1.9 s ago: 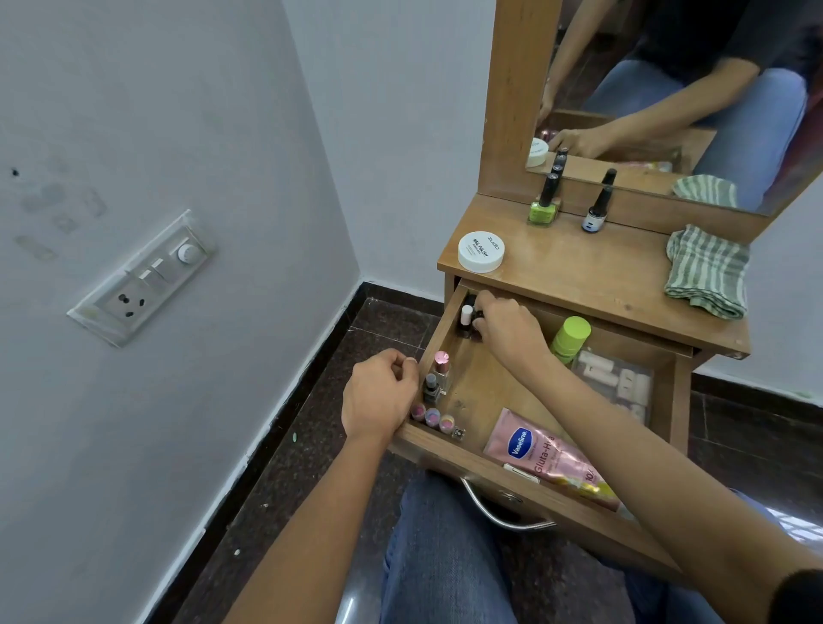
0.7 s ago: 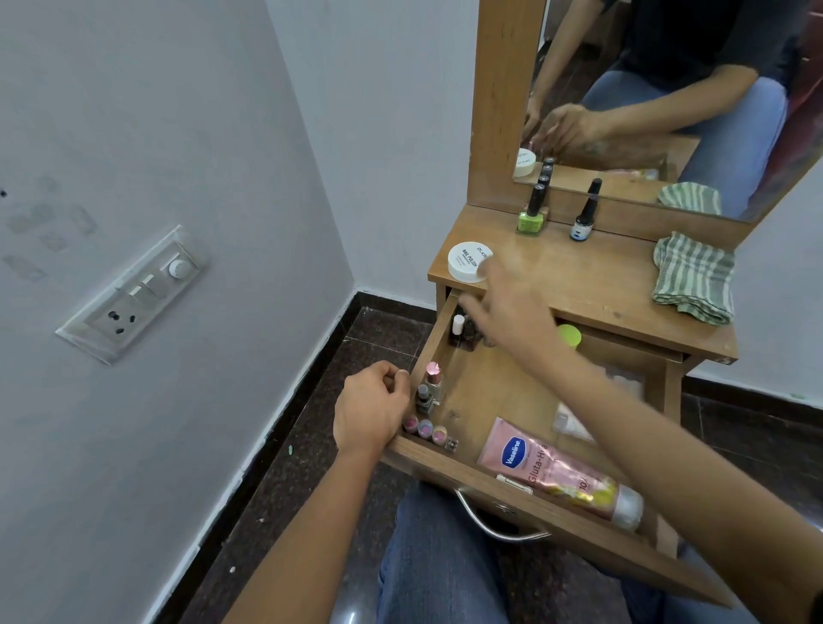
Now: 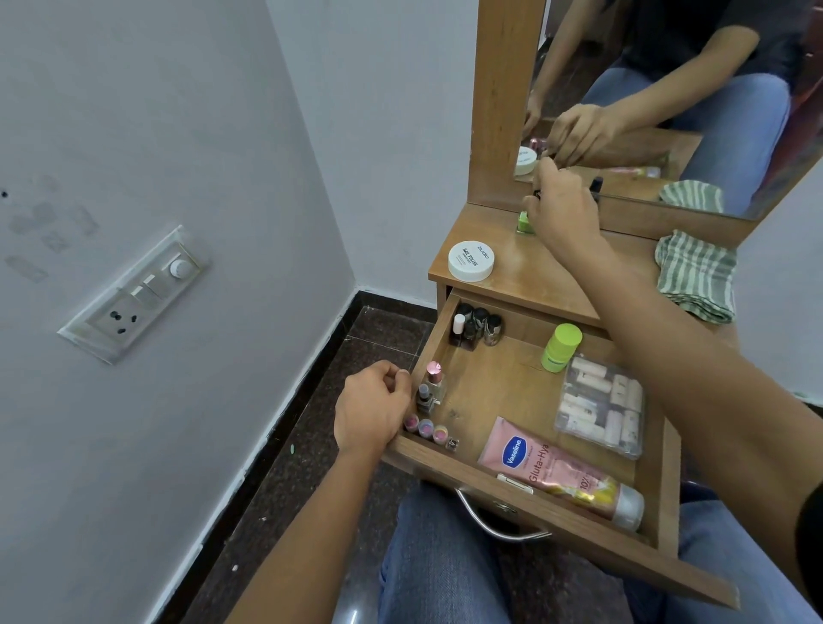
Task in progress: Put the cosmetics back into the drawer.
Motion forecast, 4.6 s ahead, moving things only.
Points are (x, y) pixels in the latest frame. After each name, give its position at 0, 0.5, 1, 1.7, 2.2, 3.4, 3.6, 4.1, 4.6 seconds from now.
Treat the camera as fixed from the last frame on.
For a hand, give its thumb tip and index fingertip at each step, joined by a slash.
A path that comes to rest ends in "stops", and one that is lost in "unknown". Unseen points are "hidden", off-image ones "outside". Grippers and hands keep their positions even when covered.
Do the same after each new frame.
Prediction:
green nail polish bottle: (526, 219) (494, 339) (486, 342) (487, 341) (494, 346) (489, 339) stops
beige nail polish bottle: (537, 209) (537, 209) (537, 209) (537, 209) (537, 209) (537, 209) (537, 209) (527, 214) (514, 304)
right hand: (538, 197)/(544, 187) (489, 319)/(501, 313) (484, 331)/(494, 325) (489, 331)/(492, 320) (507, 335)/(491, 335) (520, 295)/(505, 282) (558, 217)/(550, 187) (550, 198)/(541, 183) (524, 288)/(527, 276)

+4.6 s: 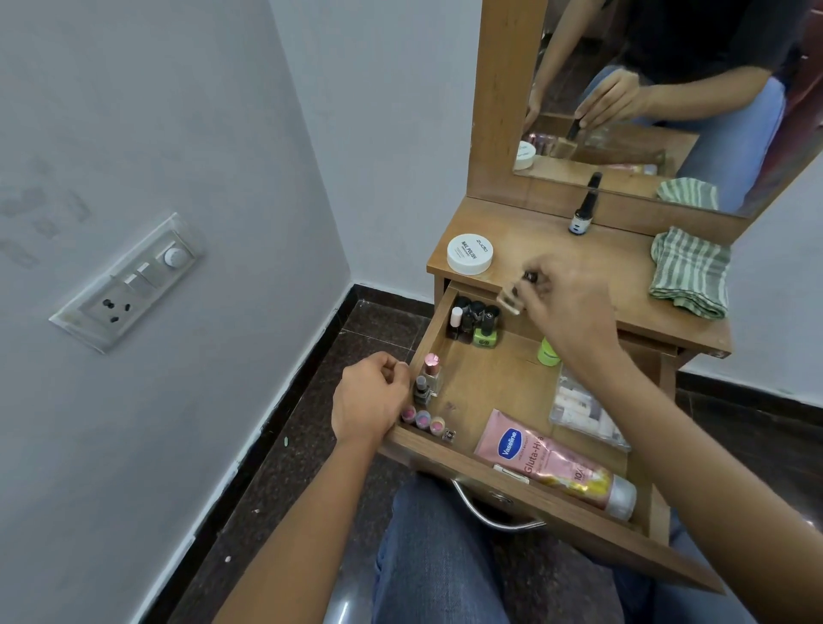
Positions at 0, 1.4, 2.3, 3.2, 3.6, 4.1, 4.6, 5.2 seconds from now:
beige nail polish bottle: (514, 296) (507, 328) stops
right hand: (523, 281)/(526, 269) (518, 318)/(520, 314) (507, 315)/(522, 317) (521, 328)/(504, 315) (520, 327)/(501, 313) (522, 322)/(503, 308) (522, 318)/(509, 303) (586, 210)/(611, 194)

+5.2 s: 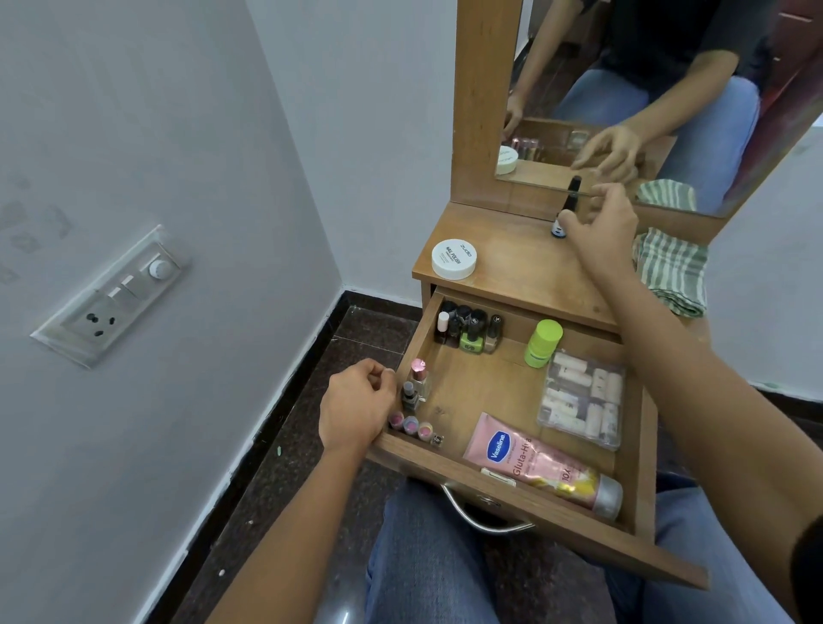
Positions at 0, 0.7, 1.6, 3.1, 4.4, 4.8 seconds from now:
black nail polish bottle with white label: (563, 220) (535, 257) (511, 344) stops
round white jar: (454, 259) (454, 259) (454, 259) (455, 264) (447, 369) (444, 365)
right hand: (566, 212)/(591, 196) (541, 244)/(537, 250) (527, 331)/(513, 325) (444, 289)/(452, 240) (460, 380)/(459, 352) (460, 375)/(456, 352)

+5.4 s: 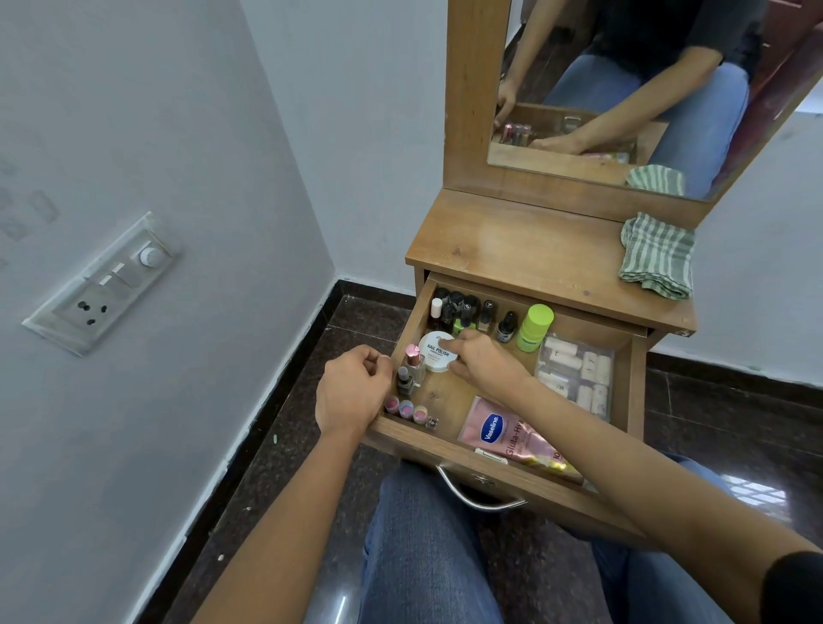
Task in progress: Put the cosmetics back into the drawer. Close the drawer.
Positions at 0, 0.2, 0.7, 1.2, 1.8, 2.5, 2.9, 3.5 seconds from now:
wooden drawer with metal handle: (511, 404) (511, 404) (511, 404) (511, 404) (513, 407) (519, 360) (532, 334) (535, 318)
left hand: (382, 354)/(385, 369) (382, 355)/(386, 368) (382, 355)/(385, 367) (383, 353)/(385, 361) (396, 363)/(386, 354) (509, 348)/(470, 312) (545, 312)/(513, 282) (550, 294)/(514, 266)
right hand: (454, 359)/(441, 338) (447, 369)/(441, 344) (444, 365)/(441, 344) (503, 357)/(504, 327) (549, 486)/(563, 434) (563, 389)/(595, 339) (578, 325)/(605, 282) (592, 307)/(589, 257)

